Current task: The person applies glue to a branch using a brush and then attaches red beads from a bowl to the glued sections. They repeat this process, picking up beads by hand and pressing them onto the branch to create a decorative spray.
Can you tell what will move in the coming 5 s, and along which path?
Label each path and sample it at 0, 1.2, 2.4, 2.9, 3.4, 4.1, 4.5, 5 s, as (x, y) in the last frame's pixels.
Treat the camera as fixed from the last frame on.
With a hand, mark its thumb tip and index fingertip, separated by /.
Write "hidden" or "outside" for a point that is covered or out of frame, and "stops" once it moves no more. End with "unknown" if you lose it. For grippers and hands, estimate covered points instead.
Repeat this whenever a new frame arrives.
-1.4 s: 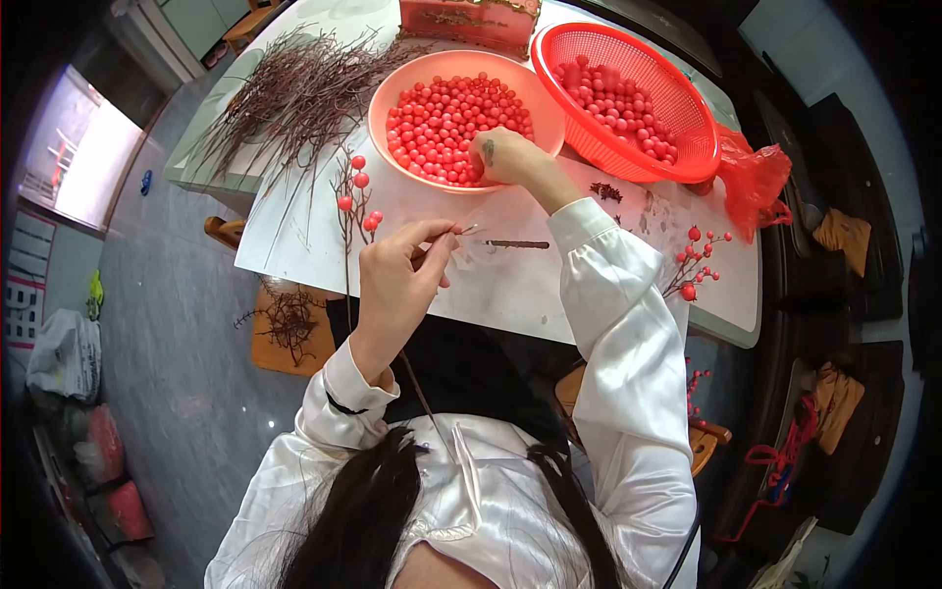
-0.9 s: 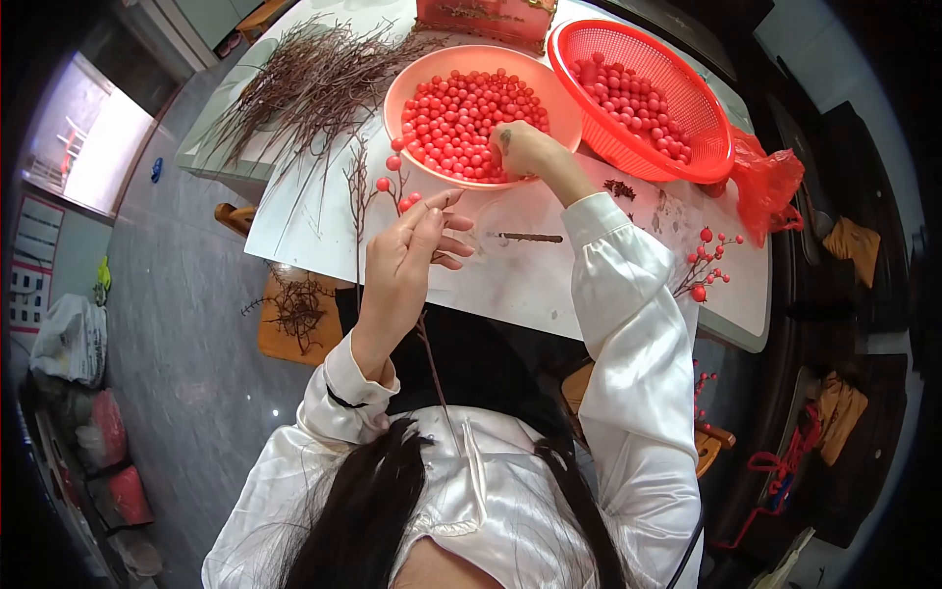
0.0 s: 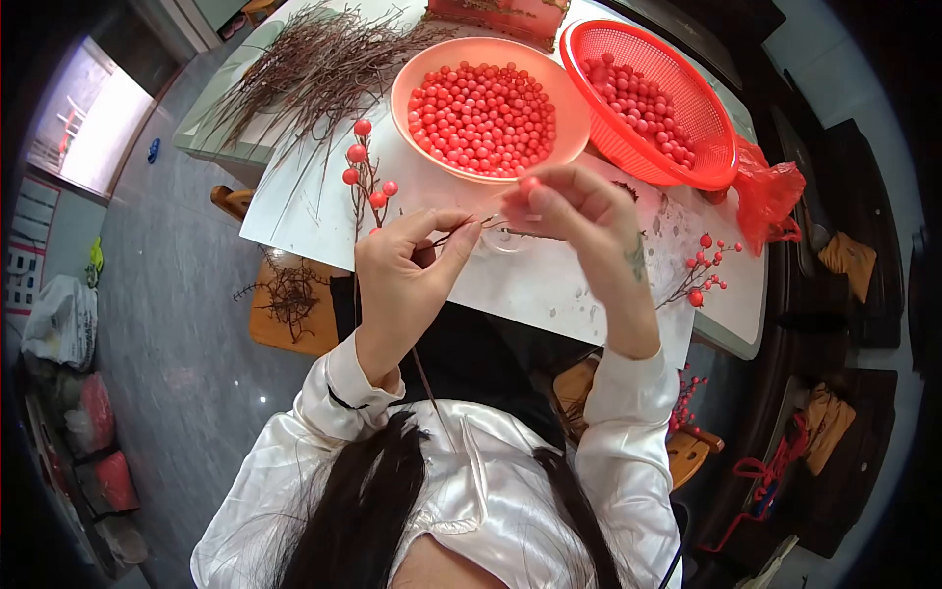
brown branch with red berries: (380, 236) (389, 242) (431, 223) (442, 221) (427, 214) (433, 201) (421, 206) (419, 232)
thin glue brush: hidden hidden (554, 236) (553, 237) (534, 230) stops
small red bead: (528, 187) (507, 232) (530, 196) (539, 196) (528, 196) (534, 188) (526, 182) (545, 215)
left hand: (463, 232)/(463, 224) (483, 247)/(481, 234) (488, 226)/(481, 227) (498, 224)/(489, 226) (484, 223)/(476, 221) (483, 216)/(482, 210) (477, 217)/(476, 206) (481, 244)/(478, 244)
right hand: (539, 190)/(525, 181) (519, 239)/(499, 221) (602, 251)/(590, 241) (607, 259)/(598, 249) (554, 234)/(545, 223) (620, 85)/(606, 70) (620, 69)/(619, 61) (556, 299)/(553, 261)

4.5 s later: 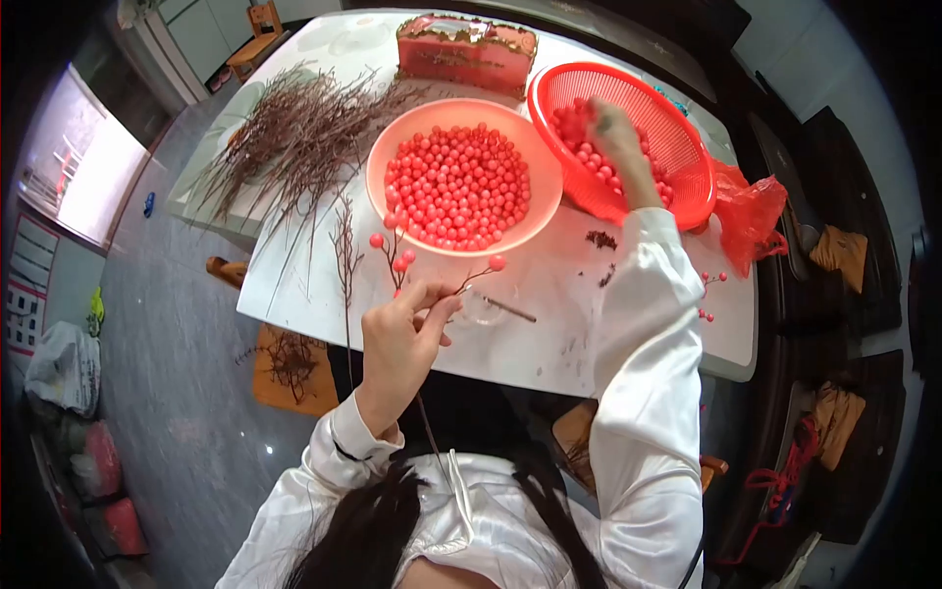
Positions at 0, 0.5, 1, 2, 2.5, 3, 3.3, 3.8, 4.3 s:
brown branch with red berries: (399, 294) (397, 325) (389, 332) stops
small red bead: (496, 262) (514, 299) (507, 304) (518, 309) (518, 312) (519, 315) (521, 317) (524, 321) (517, 315)
large red bead: hidden (536, 365) (519, 339) (495, 332) (492, 333) (492, 335) stops
left hand: (452, 301)/(451, 290) (455, 332)/(453, 331) (452, 340)/(449, 333) stops
right hand: (589, 115)/(588, 106) (528, 378)/(523, 343) (530, 346)/(519, 314) (511, 336)/(487, 307) (509, 341)/(486, 308) (508, 342)/(483, 310) (507, 346)/(483, 313) (505, 349)/(485, 316) (501, 342)/(478, 312)

